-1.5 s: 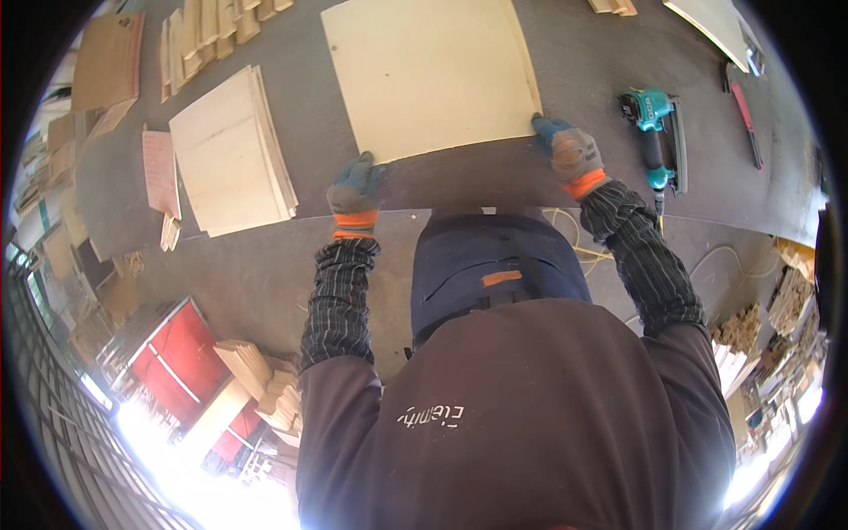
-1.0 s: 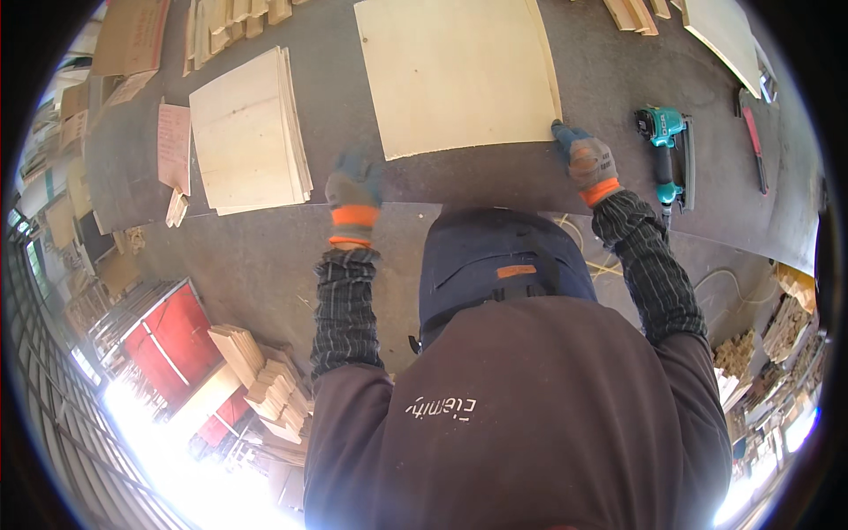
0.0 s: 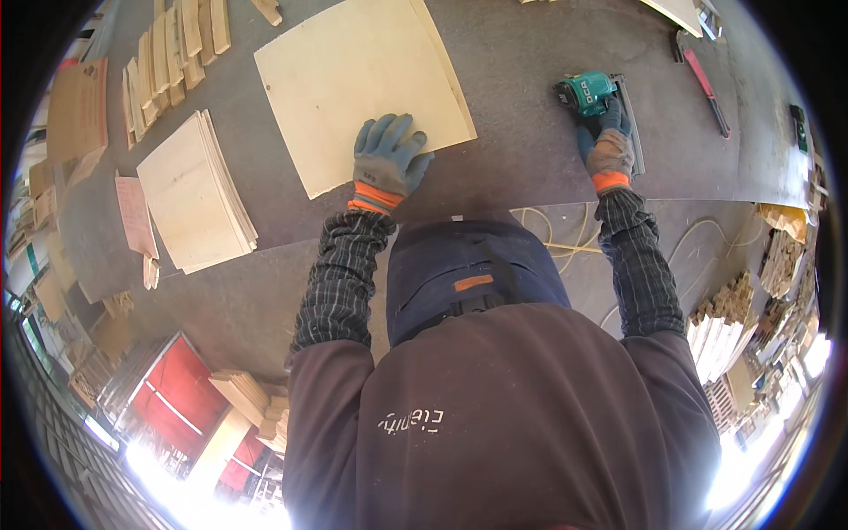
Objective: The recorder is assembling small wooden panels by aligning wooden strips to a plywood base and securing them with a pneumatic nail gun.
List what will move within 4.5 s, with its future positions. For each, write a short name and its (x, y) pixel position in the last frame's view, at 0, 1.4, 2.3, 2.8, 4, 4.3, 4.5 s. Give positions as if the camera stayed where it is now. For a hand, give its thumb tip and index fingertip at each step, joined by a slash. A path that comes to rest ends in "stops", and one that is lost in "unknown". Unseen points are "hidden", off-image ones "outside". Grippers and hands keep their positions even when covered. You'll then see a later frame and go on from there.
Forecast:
teal pneumatic nail gun: (600, 115) (535, 163) (427, 188) (374, 192) (378, 191) (417, 185) (432, 180)
left hand: (429, 154)/(423, 138) (436, 151)/(429, 134) (333, 185)/(321, 169) (335, 184)/(326, 169) (335, 187)/(324, 173) stops
right hand: (587, 125)/(613, 97) (538, 189)/(529, 174) (440, 207)/(441, 200) (388, 210)/(391, 201) (392, 209)/(397, 195) (430, 200)/(432, 195) (446, 198)/(447, 193)

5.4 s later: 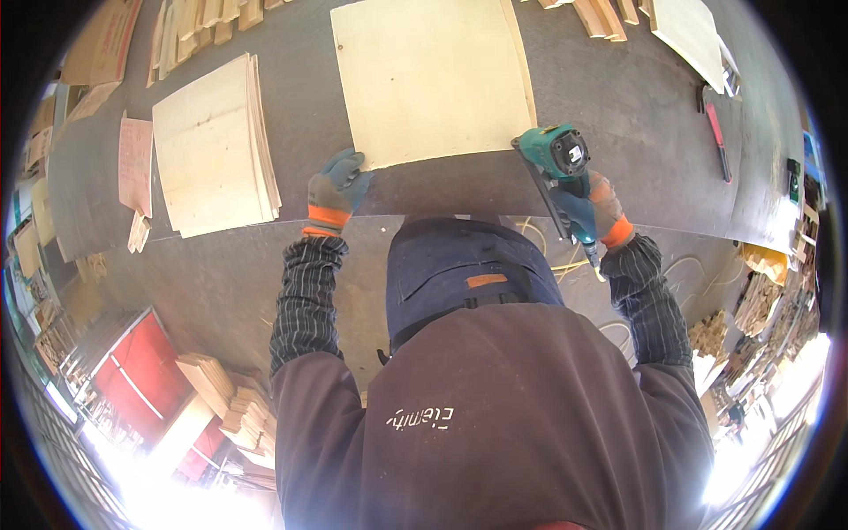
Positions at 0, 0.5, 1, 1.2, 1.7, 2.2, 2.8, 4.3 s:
square plywood panel: (435, 79) (438, 77) (450, 80) (453, 85) (479, 102) (479, 102) (479, 98) (475, 87)
teal pneumatic nail gun: (558, 178) (626, 157) stops
straight light wooden strip: hidden hidden outside outside outside outside (336, 78) (441, 60)
left hand: (365, 171)/(360, 156) (354, 173)/(344, 155) (394, 127)/(385, 124) (386, 131)/(377, 128) outside (342, 31)/(334, 21) (359, 139)/(379, 112) (445, 157)/(445, 121)
right hand: (558, 196)/(556, 193) (621, 171)/(625, 154) (614, 172)/(634, 150) (559, 162)/(585, 136) (534, 194)/(555, 180) (505, 205)/(539, 160) (517, 196)/(534, 153) (440, 111)/(428, 108)

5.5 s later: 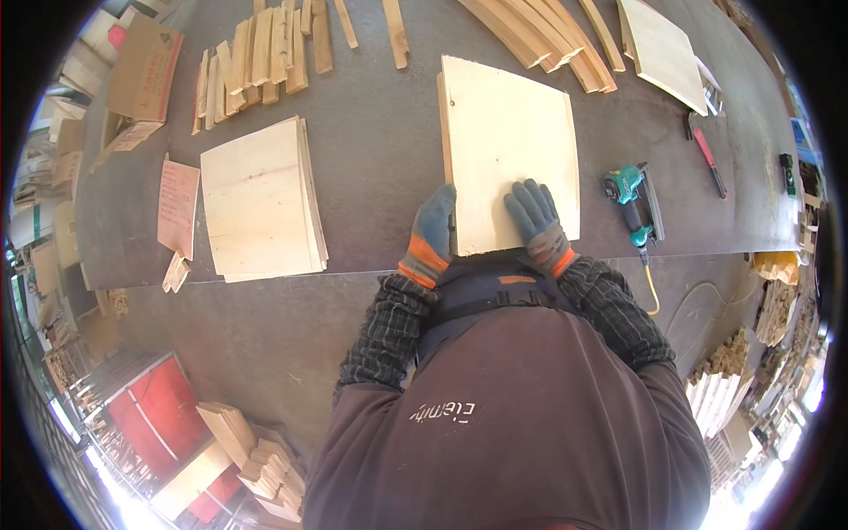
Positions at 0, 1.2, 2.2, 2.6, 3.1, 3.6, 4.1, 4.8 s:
square plywood panel: (509, 156) (513, 164) (511, 164) (510, 167) (509, 164) (513, 151) (513, 149) (519, 177)
teal pneumatic nail gun: (632, 200) (632, 200) (632, 200) (632, 200) (632, 191) (549, 221) (538, 220) (588, 182)
straight light wooden strip: (445, 152) (459, 172) (464, 176) (455, 173) (450, 178) (459, 170) (458, 169) (476, 186)
left hand: (447, 186)/(469, 186) (479, 219)/(484, 209) (468, 201)/(476, 208) (470, 202)/(472, 207) (467, 201)/(468, 207) (473, 186)/(473, 195) (475, 186)/(476, 197) (480, 175)/(495, 189)
right hand: (515, 238)/(509, 197) (531, 226)/(524, 201) (533, 227)/(525, 201) (566, 223)/(580, 188) (625, 201)/(634, 183) (570, 255)/(547, 235) (560, 255)/(540, 241) (604, 209)/(582, 191)

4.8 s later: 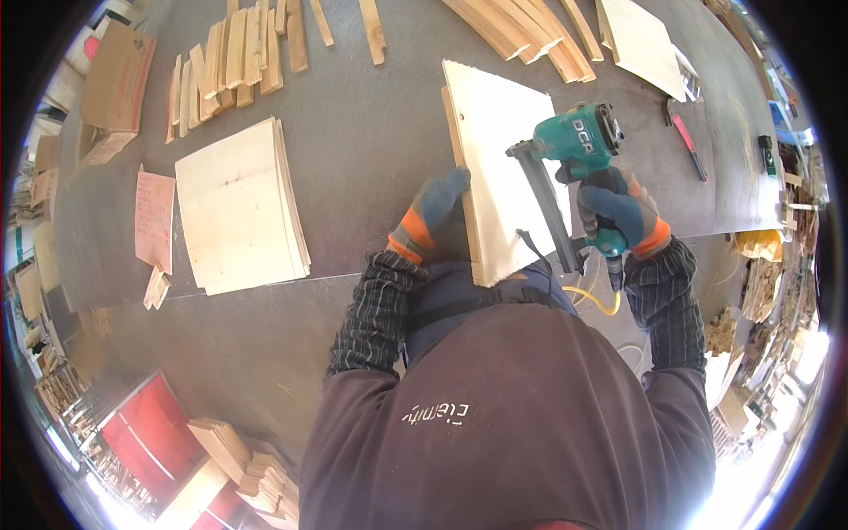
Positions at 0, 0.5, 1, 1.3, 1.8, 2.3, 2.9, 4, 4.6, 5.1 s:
square plywood panel: (504, 168) (505, 178) (502, 174) (503, 175) (496, 148) (503, 142) stops
teal pneumatic nail gun: (576, 170) (556, 116) (545, 105) (544, 108) (522, 121) (474, 123) (480, 163) (574, 205) (624, 180) (628, 178)
wooden strip with dark bark patches: (297, 36) (297, 36) (297, 36) (297, 36) (297, 36) (297, 36) (297, 36) (297, 36) (297, 36) (296, 13)
left hand: (464, 168)/(479, 182) (472, 180)/(485, 196) (486, 185)/(486, 200) (491, 190)/(486, 199) (441, 166)/(429, 168) (460, 237)/(437, 204) (460, 235)/(438, 203) (456, 232)/(435, 201) (316, 79)/(294, 79) (314, 79)/(318, 79)
right hand: (594, 196)/(570, 179) (568, 139)/(561, 142) (559, 123)/(553, 128) (554, 124)/(547, 130) (523, 132)/(522, 138) (471, 135)/(474, 138) (481, 175)/(484, 182) (569, 221)/(567, 215) (624, 202)/(629, 189) (609, 224)/(627, 204)

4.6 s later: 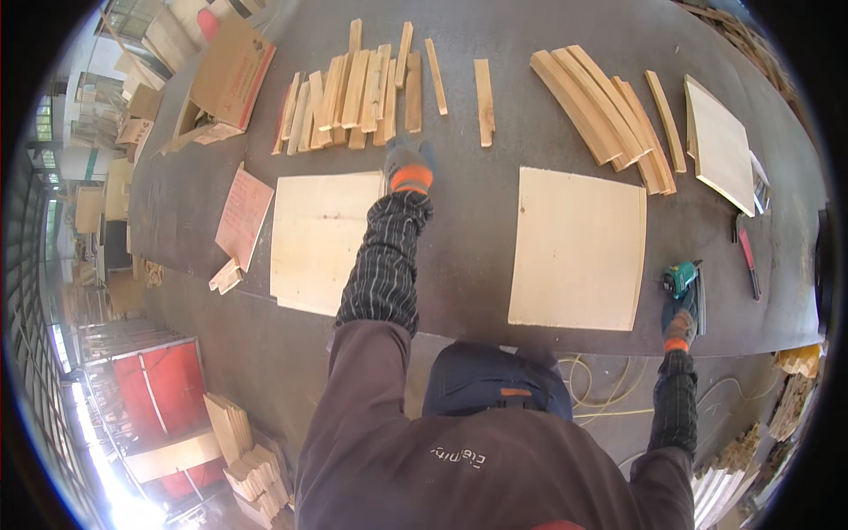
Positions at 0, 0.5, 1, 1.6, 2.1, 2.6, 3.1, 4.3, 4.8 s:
wooden strip with dark bark patches: (413, 93) (422, 107) (530, 224) (613, 272) (658, 298) (667, 279) (669, 281) (646, 268) (636, 261)
left hand: (426, 144)/(406, 137) (423, 142)/(427, 142) (505, 297)/(536, 287) (585, 344)/(601, 335) (601, 339)/(623, 364) (627, 345)/(639, 337) (614, 322)/(621, 323) (615, 303)/(613, 299) (595, 336)/(598, 343)
right hand: (679, 314)/(686, 302) (657, 337)/(678, 320) (551, 296)/(563, 257) (606, 337)/(616, 304) (643, 363)/(648, 317) (651, 340)/(652, 298) (680, 309)/(676, 281) (640, 312)/(634, 305) (632, 301)/(626, 291)

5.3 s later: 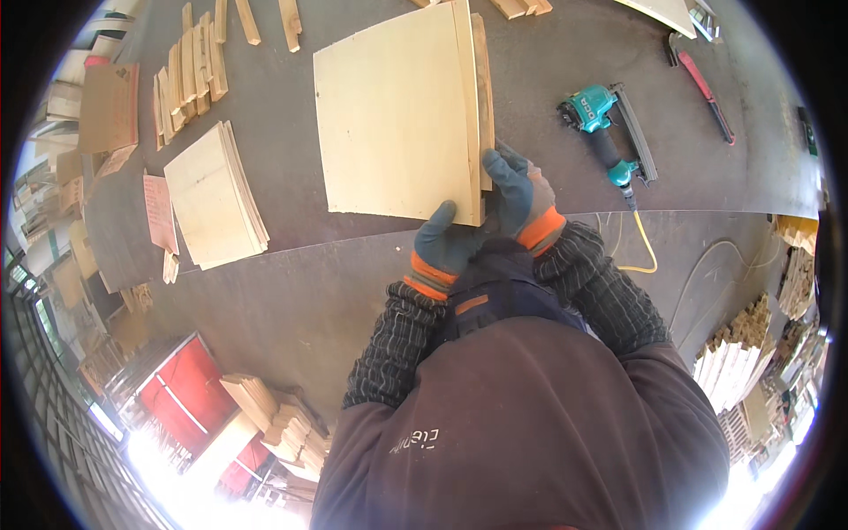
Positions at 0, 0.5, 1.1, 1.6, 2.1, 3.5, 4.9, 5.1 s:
square plywood panel: (400, 117) (397, 125) (397, 131) (397, 132) (400, 129) (407, 131) (427, 126) (429, 131)
teal pneumatic nail gun: (603, 127) (603, 127) (603, 127) (603, 127) (610, 131) (567, 178) (613, 115) (613, 115)
left hand: (446, 203)/(469, 183) (450, 199)/(475, 181) (453, 202)/(477, 185) (461, 199)/(477, 179) (470, 193)/(484, 178) (480, 191)/(487, 177) (490, 48)/(455, 22) (490, 64)/(454, 36)
right hand: (491, 154)/(474, 142) (488, 169)/(471, 154) (492, 168)/(474, 150) (552, 156)/(554, 127) (605, 157)/(609, 138) (577, 211)/(566, 195) (495, 119)/(476, 117) (493, 131)/(472, 129)

